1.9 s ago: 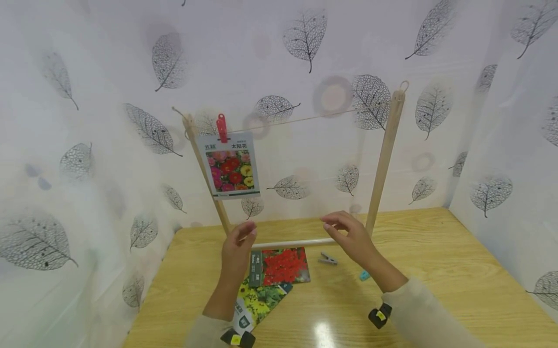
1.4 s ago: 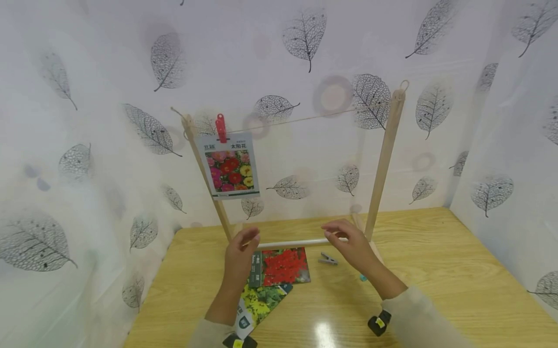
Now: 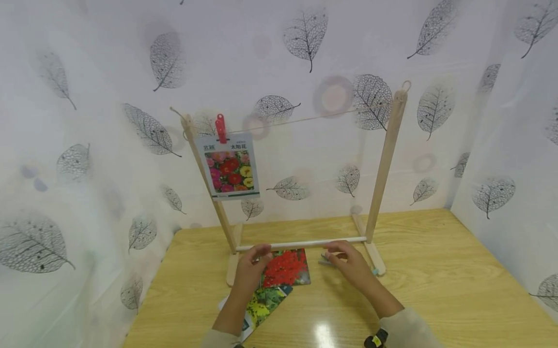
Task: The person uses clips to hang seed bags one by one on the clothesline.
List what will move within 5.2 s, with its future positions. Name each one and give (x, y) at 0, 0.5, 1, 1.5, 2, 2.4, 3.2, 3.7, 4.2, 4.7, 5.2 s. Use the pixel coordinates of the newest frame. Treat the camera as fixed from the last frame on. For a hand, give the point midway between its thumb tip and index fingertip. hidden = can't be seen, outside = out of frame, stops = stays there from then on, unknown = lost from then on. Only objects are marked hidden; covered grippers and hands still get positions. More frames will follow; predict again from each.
red flower seed packet: (282, 268) (282, 268) (282, 268) (282, 267) (284, 270) (282, 270) (281, 271) (280, 271) (280, 276) (283, 283) (285, 281)
gray clothespin: (326, 260) (326, 260) (326, 260) (328, 261) (329, 261) (329, 262) (332, 268) stops
yellow sunflower seed packet: (258, 304) (258, 304) (258, 304) (258, 304) (267, 317) (269, 315) (269, 315) (269, 316) (268, 317) (264, 320) (263, 320)
left hand: (271, 251) (278, 259) (281, 268) (285, 279) (284, 281) (276, 270) (272, 270) (271, 269) (264, 265) (267, 273) (269, 274)
right hand: (325, 252) (325, 254) (328, 259) (327, 263) (327, 267) (328, 268) stops

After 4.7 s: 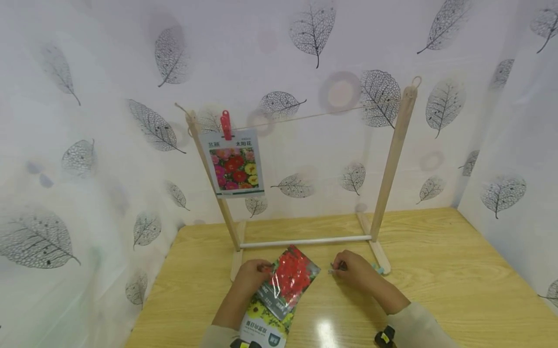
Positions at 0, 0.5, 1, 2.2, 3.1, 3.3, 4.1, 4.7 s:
red flower seed packet: (288, 281) (289, 279) (288, 275) (289, 265) (290, 259) (289, 257) (290, 255) (289, 252)
gray clothespin: (337, 269) (336, 268) (337, 264) (337, 262) (337, 260) (338, 260) (338, 253) (338, 252)
left hand: (271, 271) (273, 272) (273, 268) (272, 260) (272, 257) (272, 257) (271, 255) (271, 252)
right hand: (335, 273) (334, 270) (334, 258) (333, 258) (337, 253) (337, 252) (339, 250) (340, 248)

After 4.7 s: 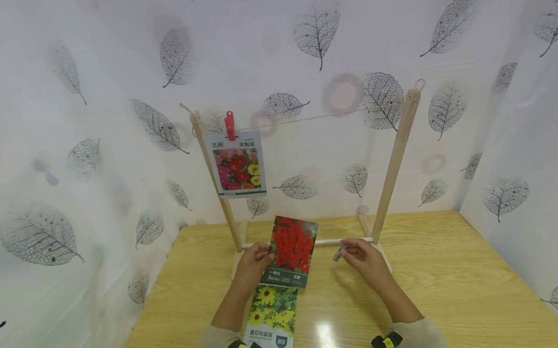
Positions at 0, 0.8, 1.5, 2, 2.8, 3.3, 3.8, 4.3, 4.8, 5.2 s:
red flower seed packet: (290, 252) (290, 249) (288, 244) (288, 240) (289, 236) (288, 231) (287, 227) (288, 225) stops
gray clothespin: (340, 253) (343, 253) (345, 245) (346, 239) (345, 232) (344, 228) (343, 224) (341, 219) (339, 215) (338, 210)
left hand: (273, 253) (271, 250) (269, 247) (269, 245) (271, 240) (269, 236) (268, 232) (269, 230) stops
right hand: (342, 249) (347, 248) (348, 241) (348, 236) (346, 228) (345, 225) (345, 220) (343, 215) (341, 211) (340, 206)

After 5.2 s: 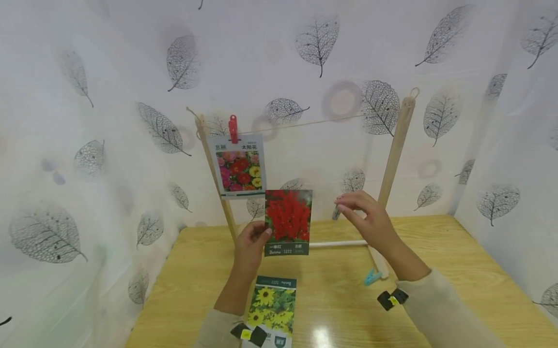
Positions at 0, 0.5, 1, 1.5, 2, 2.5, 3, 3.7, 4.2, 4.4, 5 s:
red flower seed packet: (288, 222) (289, 221) (288, 218) (287, 216) (288, 212) (287, 208) (286, 206) (285, 202) (283, 200) (284, 198) (285, 195)
gray clothespin: (337, 212) (335, 206) (337, 200) (334, 193) (331, 185) (326, 175) (322, 166) (319, 152) (314, 144) (312, 138) (303, 125)
left hand: (270, 228) (270, 227) (269, 226) (268, 223) (269, 220) (267, 218) (268, 215) (265, 211) (264, 209) (264, 207) (265, 203)
right hand: (339, 207) (337, 201) (338, 196) (337, 188) (335, 181) (329, 172) (327, 161) (322, 149) (317, 137) (316, 131) (308, 117)

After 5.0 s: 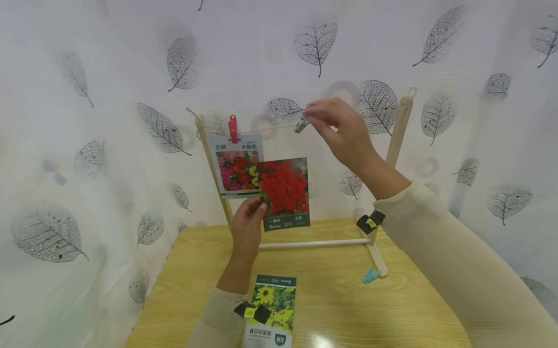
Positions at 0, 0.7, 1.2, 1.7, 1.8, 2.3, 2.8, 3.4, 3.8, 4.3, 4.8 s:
red flower seed packet: (284, 194) (286, 186) (284, 180) (284, 176) (285, 175) (284, 173) (285, 171) stops
gray clothespin: (302, 124) (294, 117) (288, 117) (286, 123) (287, 124) (285, 129) stops
left hand: (265, 203) (266, 195) (264, 189) (265, 185) (265, 185) (265, 182) (265, 179) stops
right hand: (307, 116) (296, 109) (290, 107) (287, 112) (286, 113) (283, 119) (281, 120) (281, 120) (281, 121) (283, 122) (290, 119)

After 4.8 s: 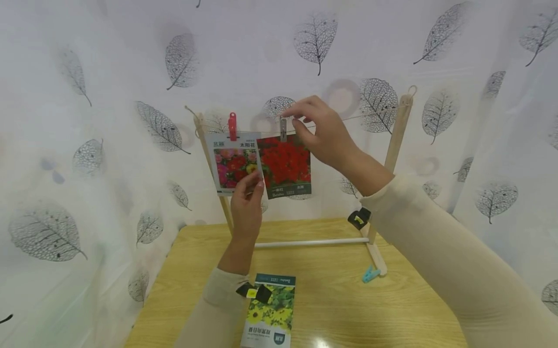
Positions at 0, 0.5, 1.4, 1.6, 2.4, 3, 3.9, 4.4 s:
left hand: (260, 177) (261, 179) (266, 186) (265, 188) (265, 194) (266, 198) (267, 202) (267, 206)
right hand: (288, 118) (297, 126) (304, 146) (307, 150) (313, 164) (318, 172) (326, 183) (330, 189)

